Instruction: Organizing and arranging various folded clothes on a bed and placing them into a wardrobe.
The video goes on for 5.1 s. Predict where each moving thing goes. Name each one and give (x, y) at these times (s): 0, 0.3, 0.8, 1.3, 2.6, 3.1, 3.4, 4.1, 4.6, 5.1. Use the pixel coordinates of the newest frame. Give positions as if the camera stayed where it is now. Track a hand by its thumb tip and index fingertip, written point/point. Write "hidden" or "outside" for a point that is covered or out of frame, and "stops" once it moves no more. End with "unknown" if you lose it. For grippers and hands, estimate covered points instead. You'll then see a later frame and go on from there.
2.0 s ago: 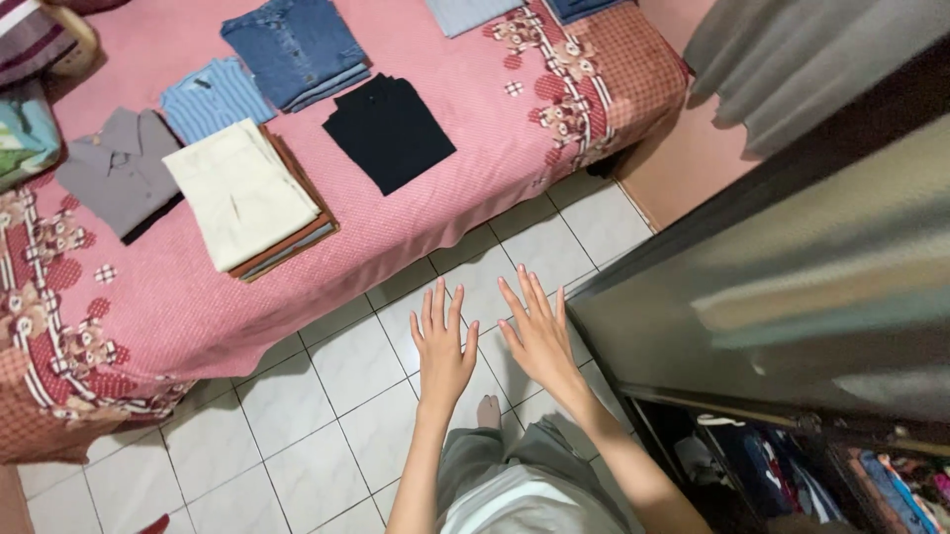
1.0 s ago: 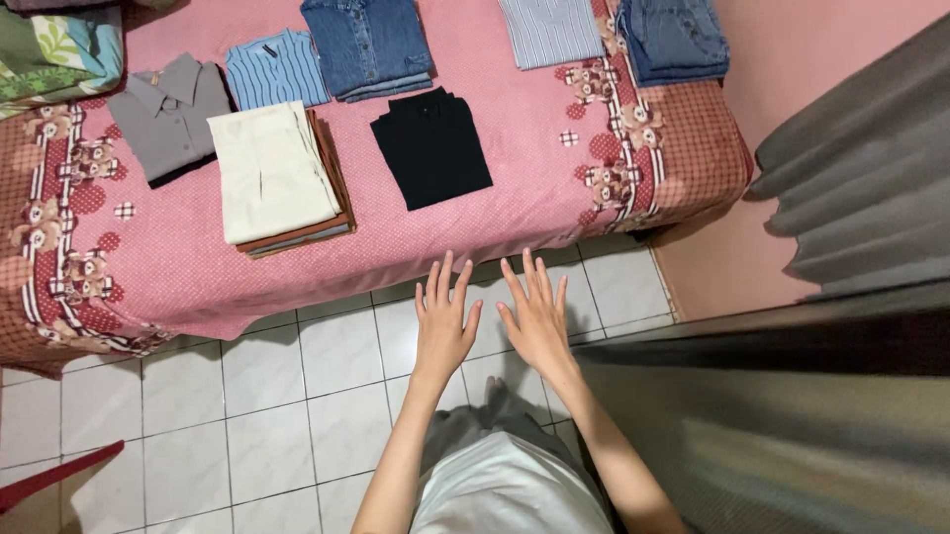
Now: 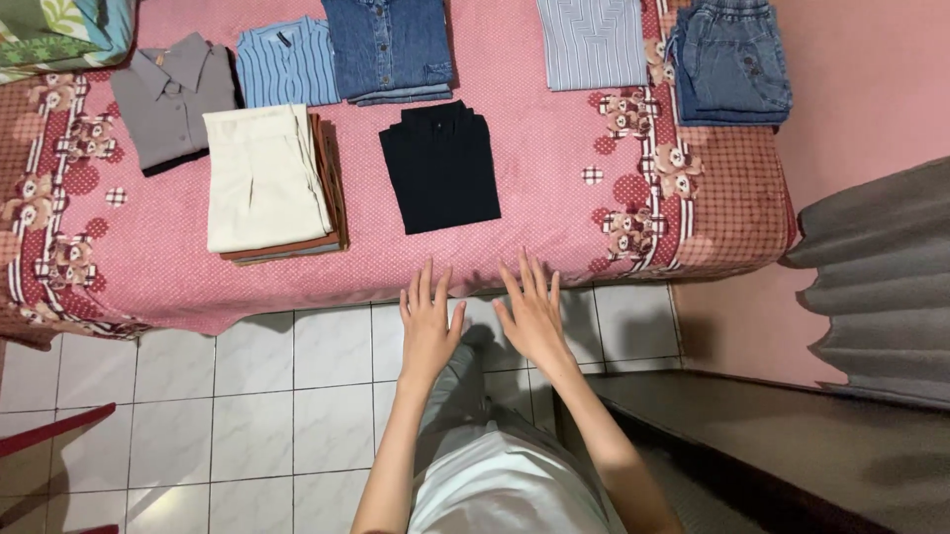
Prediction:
folded black collared shirts: (441, 169) (441, 169) (441, 169) (445, 201) (531, 134) (469, 169) (410, 183) stops
left hand: (464, 304)/(446, 270) (447, 245)/(433, 211) (414, 208)/(391, 191) (405, 210)/(407, 219) (496, 147)/(491, 154) (433, 183)/(429, 183) (378, 215)/(349, 202) (378, 246)/(352, 243) (449, 175)/(439, 169) (542, 129)/(530, 121)
right hand: (496, 302)/(502, 262) (502, 243)/(506, 201) (495, 187)/(498, 167) (484, 200)/(488, 173) (566, 158)/(557, 122) (509, 193)/(493, 159) (453, 207)/(448, 173) (464, 219)/(464, 190) (570, 190)/(571, 183) (631, 144)/(624, 148)

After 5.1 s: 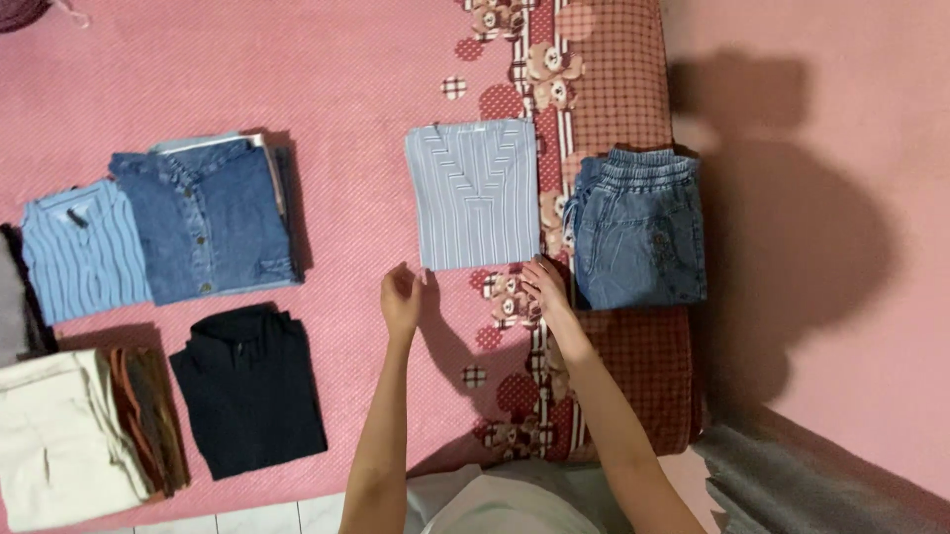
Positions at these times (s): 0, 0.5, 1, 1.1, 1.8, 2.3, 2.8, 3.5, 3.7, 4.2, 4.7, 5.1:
folded gray-and-white striped V-neck shirt: (475, 194) (475, 208) (447, 268) (442, 282) (433, 325) (431, 318) (429, 330) (421, 290) stops
left hand: (419, 277)/(405, 266) (426, 258)/(420, 257) (398, 311)/(393, 322) (395, 326)/(390, 337) (393, 366)/(390, 371) (390, 333)/(393, 336) (376, 284)/(381, 281) (369, 301)/(370, 302) (377, 329)/(377, 333) (379, 327)/(359, 314) (412, 322)/(391, 296) (421, 296)/(397, 272)
right hand: (537, 265)/(535, 256) (532, 264)/(532, 264) (502, 317)/(507, 319) (498, 328)/(505, 336) (496, 365)/(502, 363) (485, 330)/(495, 325) (481, 280)/(498, 272) (483, 287)/(485, 299) (483, 310)/(491, 317) (465, 311)/(482, 287) (454, 314)/(468, 286) (437, 294)/(445, 265)

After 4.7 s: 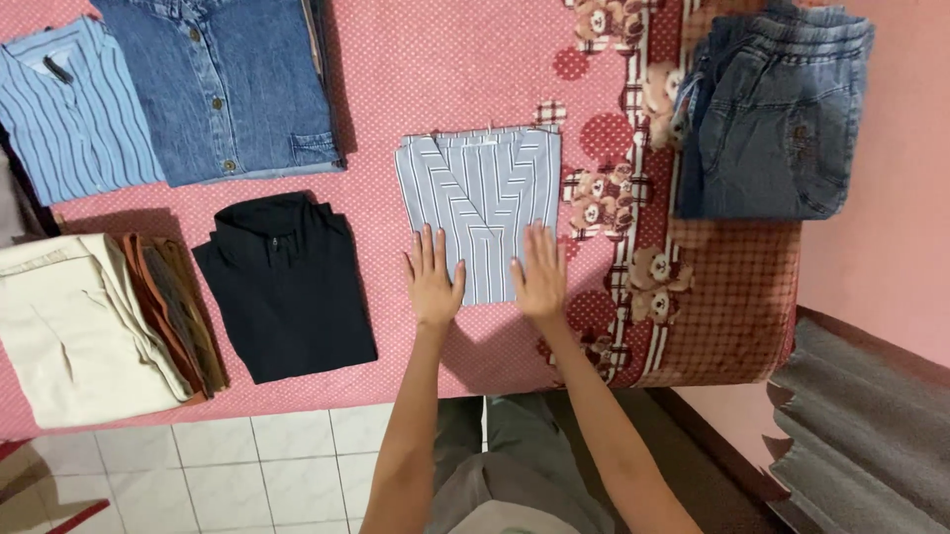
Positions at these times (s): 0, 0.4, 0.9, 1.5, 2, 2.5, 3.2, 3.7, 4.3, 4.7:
folded dark denim shirt with white layer: (223, 83) (223, 83) (223, 83) (223, 83) (223, 83) (223, 83) (231, 99) (217, 104) (439, 188) (496, 223)
left hand: (463, 263)/(438, 231) (475, 232)/(446, 201) (459, 179)/(443, 146) (459, 176)/(439, 143) (387, 204)/(347, 182) (244, 201)/(257, 196) (206, 163)/(220, 173) (188, 130)/(210, 141) (373, 197)/(379, 189) (433, 254)/(427, 248)
right hand: (513, 256)/(531, 223) (495, 231)/(507, 195) (495, 192)/(493, 160) (495, 184)/(494, 153) (461, 191)/(473, 157) (328, 198)/(326, 195) (332, 139)/(347, 117) (311, 121)/(277, 62) (524, 209)/(510, 157) (568, 253)/(577, 222)

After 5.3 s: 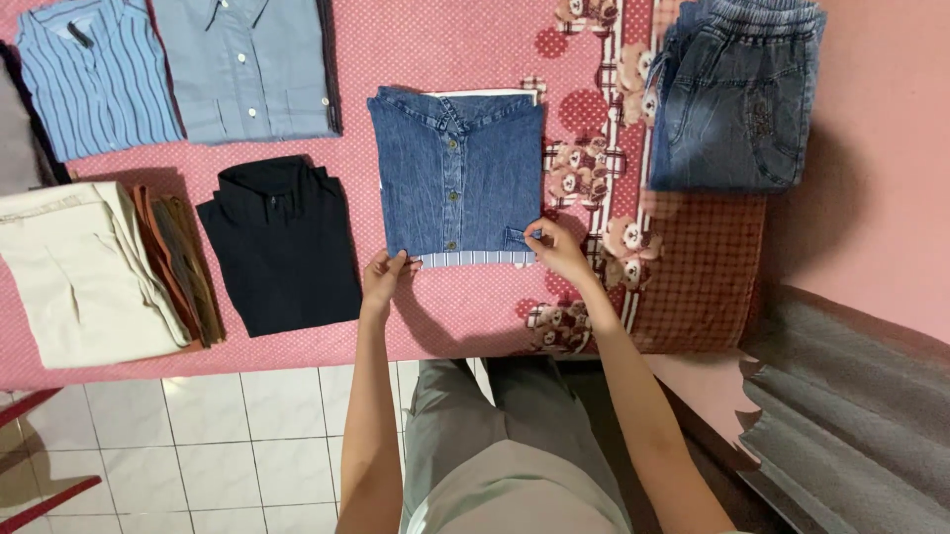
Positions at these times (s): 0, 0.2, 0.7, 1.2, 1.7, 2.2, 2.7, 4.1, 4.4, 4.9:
folded dark denim shirt with white layer: (459, 172) (459, 179) (464, 184) (461, 184) (459, 186) (462, 199) stops
left hand: (402, 252)/(407, 255) (405, 257)/(410, 257) (411, 262)/(414, 264) (405, 259)/(404, 268) (419, 259)/(394, 248) (457, 227)/(441, 196) (441, 178)/(419, 146) (268, 181)/(264, 179) (250, 182)/(271, 178) (208, 145)/(225, 150)
right hand: (524, 240)/(522, 237) (526, 246)/(525, 243) (530, 251)/(529, 249) (527, 249)/(527, 246) (528, 248)/(532, 235) (494, 229)/(504, 195) (489, 186)/(498, 150) (348, 183)/(347, 178) (340, 171)/(338, 175) (329, 120)/(351, 91)

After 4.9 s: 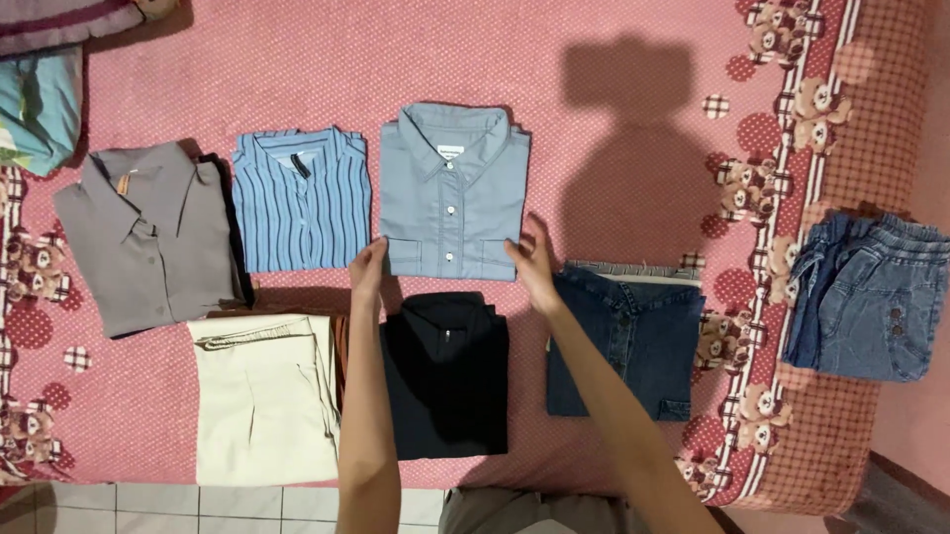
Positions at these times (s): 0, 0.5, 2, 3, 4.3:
folded light blue collared shirt: (453, 194) (450, 201) (641, 318) (656, 316) (636, 314)
left hand: (380, 239)/(384, 240) (400, 218)/(399, 211) (560, 345)/(547, 347) (563, 358)/(561, 361) (557, 361)/(547, 361)
right hand: (506, 242)/(526, 217) (495, 243)/(494, 194) (684, 360)/(706, 332) (698, 374)/(686, 368) (682, 372)/(688, 357)

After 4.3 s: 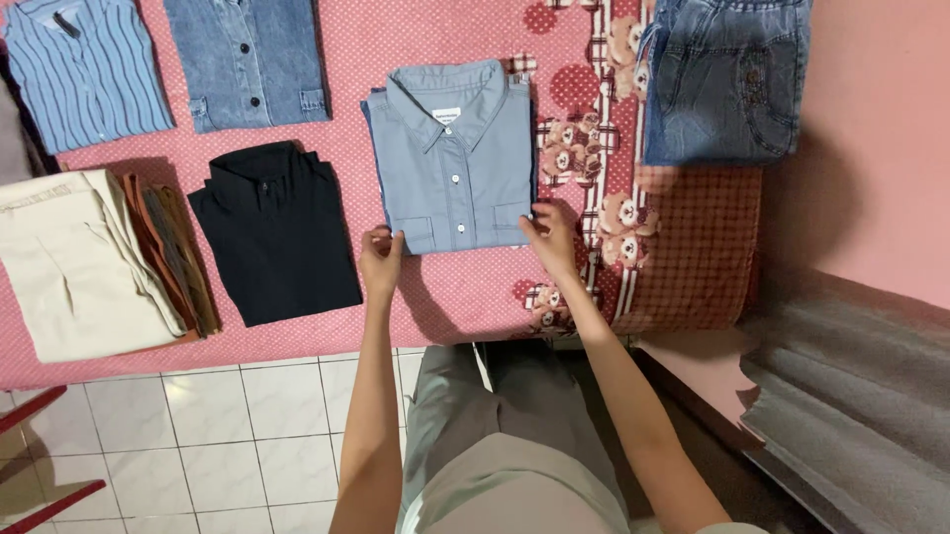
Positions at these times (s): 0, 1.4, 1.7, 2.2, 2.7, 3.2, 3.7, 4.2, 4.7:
left hand: (398, 235)/(391, 237) (464, 211)/(443, 181) (451, 208)/(428, 179) (446, 186)/(419, 155) (426, 147)/(398, 114) (426, 150)/(399, 118) (423, 191)/(391, 169) (411, 239)/(384, 214) (298, 231)/(281, 213)
right hand: (520, 220)/(535, 206) (468, 211)/(474, 176) (479, 205)/(494, 171) (481, 175)/(502, 141) (496, 135)/(513, 104) (496, 136)/(515, 104) (498, 170)/(526, 137) (508, 214)/(529, 182) (407, 215)/(417, 179)

